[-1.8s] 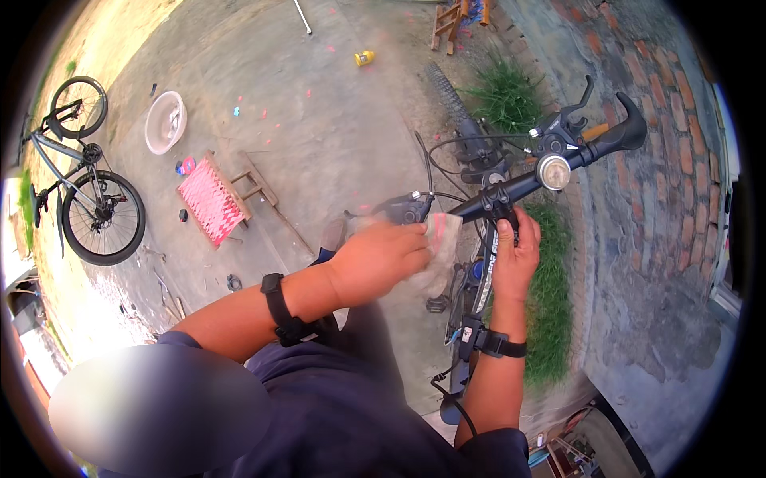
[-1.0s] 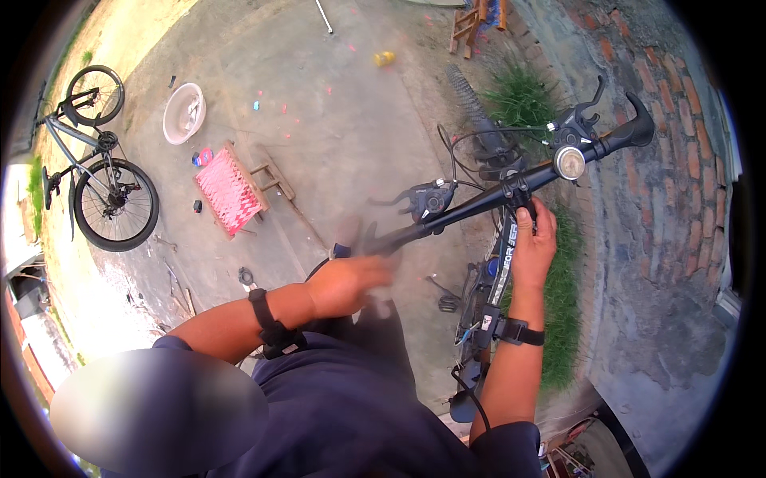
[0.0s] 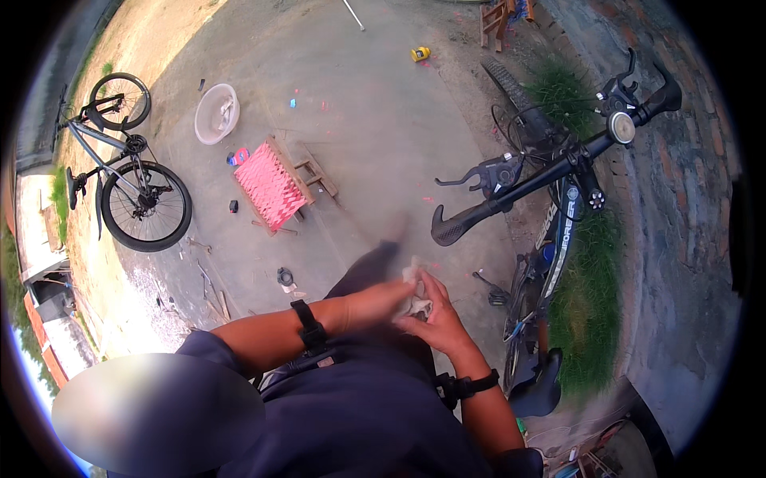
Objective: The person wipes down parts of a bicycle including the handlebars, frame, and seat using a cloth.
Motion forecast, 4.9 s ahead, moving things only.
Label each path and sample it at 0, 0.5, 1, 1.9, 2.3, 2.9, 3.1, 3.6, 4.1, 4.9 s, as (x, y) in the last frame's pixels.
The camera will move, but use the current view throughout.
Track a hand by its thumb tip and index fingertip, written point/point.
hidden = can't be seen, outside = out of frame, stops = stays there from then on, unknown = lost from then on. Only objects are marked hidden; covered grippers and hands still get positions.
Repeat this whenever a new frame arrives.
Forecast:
white cloth with pink stripes: (414, 299) (433, 338) (385, 319) (366, 298) (416, 301) (421, 281) (407, 272) (380, 267) (357, 288) (397, 234)
wooden folding stool with pink woven seat: (272, 185) (272, 185) (270, 185) (227, 188) (255, 320) (346, 347) (342, 344) (375, 313) hidden hidden
left hand: (413, 287)/(424, 290) (303, 267)/(308, 269) (269, 227)/(260, 232) (223, 226)/(222, 222) (244, 338)/(243, 333) (308, 329)/(306, 329) (298, 316)/(297, 316) (279, 241)/(280, 239) (364, 301)/(366, 277) (413, 232)/(421, 213)
right hand: (406, 315)/(421, 275) (428, 339)/(436, 322) (382, 315)/(393, 305) (364, 294)/(375, 284) (410, 299)/(421, 289) (417, 284)/(424, 272) (402, 280)/(407, 265) (386, 261)/(378, 255) (362, 311)/(373, 273) (533, 367)/(552, 363)

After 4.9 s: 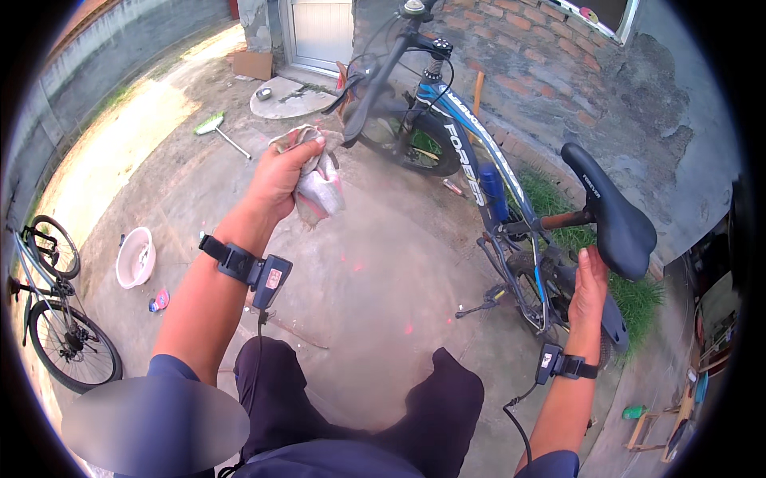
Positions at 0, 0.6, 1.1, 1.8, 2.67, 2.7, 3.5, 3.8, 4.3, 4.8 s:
white cloth with pink stripes: (314, 177) (365, 119) (360, 100) (352, 78) (375, 97) (377, 97) (386, 114) (472, 247) (504, 279) (515, 281)
black and blue FOREVER bicycle: (485, 185) (479, 185) (479, 185) (470, 191) (459, 199) (461, 199) (478, 201) (468, 200) (477, 203) (484, 203)
left hand: (323, 143)/(325, 137) (392, 93)/(392, 92) (394, 80)/(393, 79) (396, 62)/(389, 61) (413, 73)/(397, 73) (411, 74)/(396, 75) (414, 78)/(386, 74) (484, 219)/(472, 203) (512, 257)/(510, 259) (524, 264)/(522, 265)
right hand: (584, 252)/(594, 244) (585, 204)/(586, 210) (601, 198)/(595, 216) (594, 182)/(597, 186) (581, 193)/(577, 198) (581, 193)/(577, 197) (599, 286)/(610, 274) (588, 297)/(605, 272) (592, 295)/(604, 265) (593, 293)/(608, 262)

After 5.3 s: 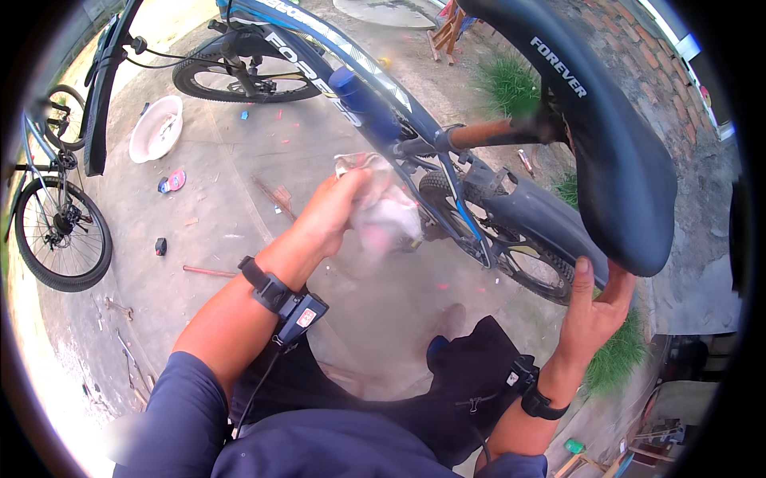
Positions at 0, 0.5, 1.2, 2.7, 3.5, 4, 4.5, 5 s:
white cloth with pink stripes: (383, 206) (298, 31) (299, 3) (479, 142) (560, 145) (554, 153) (547, 150) (484, 152)
black and blue FOREVER bicycle: (359, 110) (359, 110) (353, 101) (350, 97) (356, 98) (352, 95) (354, 98) (355, 101)
left hand: (369, 171)/(386, 172) (289, 24)/(268, 1) (318, 8)/(310, 2) (483, 170)/(495, 126) (546, 169)/(554, 144) (542, 156)/(549, 124) (523, 175)/(532, 158) (481, 150)/(483, 133)
right hand: (584, 261)/(621, 241) (668, 233)/(688, 142) (639, 210)/(645, 130) (654, 194)/(653, 129) (655, 194)/(657, 132) (658, 198)/(659, 135) (663, 197)/(659, 137) (658, 196)/(655, 131)

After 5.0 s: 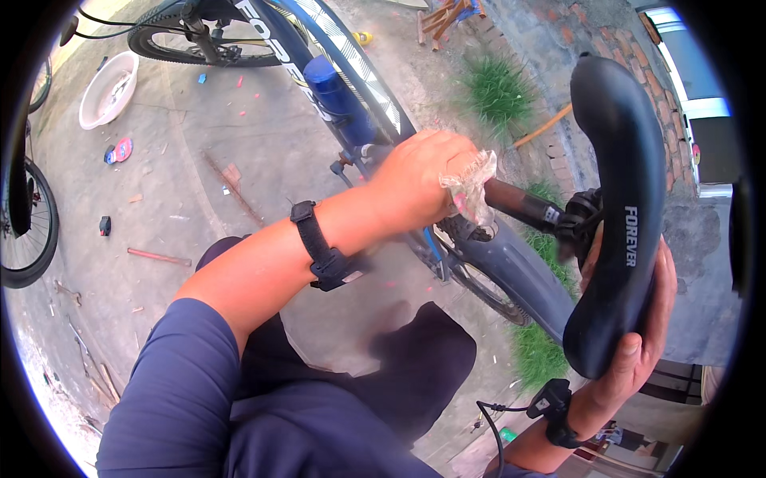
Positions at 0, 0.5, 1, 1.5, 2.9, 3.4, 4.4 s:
white cloth with pink stripes: (473, 191) (451, 178) (438, 201) (344, 26) (383, 83) (290, 10) (312, 123)
black and blue FOREVER bicycle: (335, 105) (338, 103) (331, 110) (350, 122) (314, 92) (321, 102) (344, 113)
left hand: (469, 186)/(477, 170) (449, 171)/(465, 154) (425, 225)/(438, 184) (341, 67)/(332, 21) (366, 76)/(367, 73) (272, 5)/outside (354, 83)/(320, 62)
right hand: (639, 340)/(658, 245) (637, 337)/(660, 241) (634, 338)/(657, 240) (641, 333)/(660, 243) (642, 330)/(657, 239) (643, 333)/(661, 244) (652, 332)/(671, 259)

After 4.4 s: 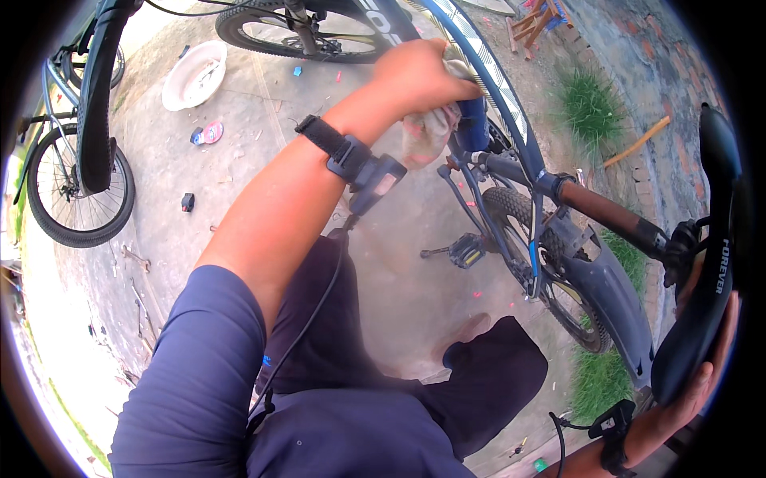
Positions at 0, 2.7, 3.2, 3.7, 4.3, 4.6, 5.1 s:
white cloth with pink stripes: (431, 125) (241, 222) (262, 212) (451, 363) (466, 327) (461, 320) (479, 313)
black and blue FOREVER bicycle: (464, 119) hidden (453, 110) (449, 108) (438, 112) (443, 116) (443, 116)
blue water bottle: (472, 119) (265, 207) stops
left hand: (476, 91)/(438, 65) (245, 213)/(232, 187) (257, 164)/(261, 139) (490, 334)/(490, 318) (488, 294)/(483, 276) (476, 274)/(484, 275) (474, 271)/(503, 289)

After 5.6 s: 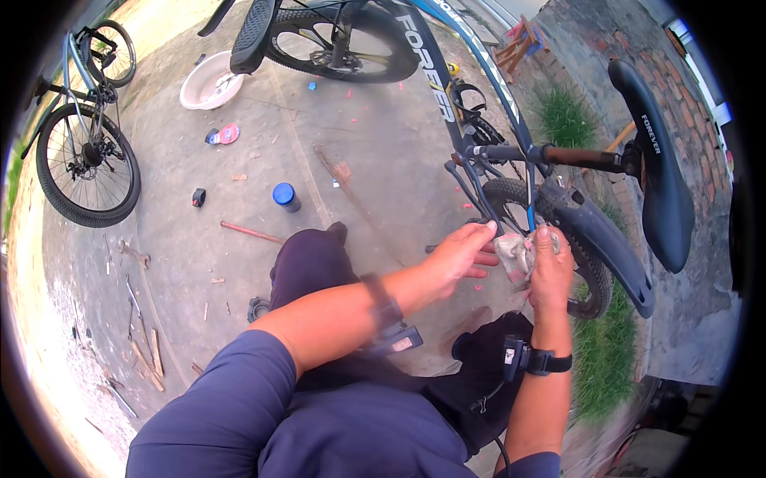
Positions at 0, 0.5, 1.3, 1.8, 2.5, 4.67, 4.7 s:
white cloth with pink stripes: (518, 256) (489, 233) (495, 236) (528, 247) (494, 237) (170, 195) (170, 195)
black and blue FOREVER bicycle: (456, 114) (456, 114) (456, 114) (456, 114) (456, 114) (469, 58) (465, 56)
left hand: (492, 221)/(497, 234) (496, 232)/(496, 222) (482, 225)/(495, 239) (489, 229)/(493, 241) (501, 207)/(507, 214) (157, 330)/(161, 312) (149, 329)/(154, 313)
right hand: (542, 226)/(531, 234) (505, 216)/(503, 205) (484, 235)/(494, 210) (531, 224)/(525, 226) (522, 219)/(507, 202) (623, 118)/(616, 132) (606, 94)/(600, 111)

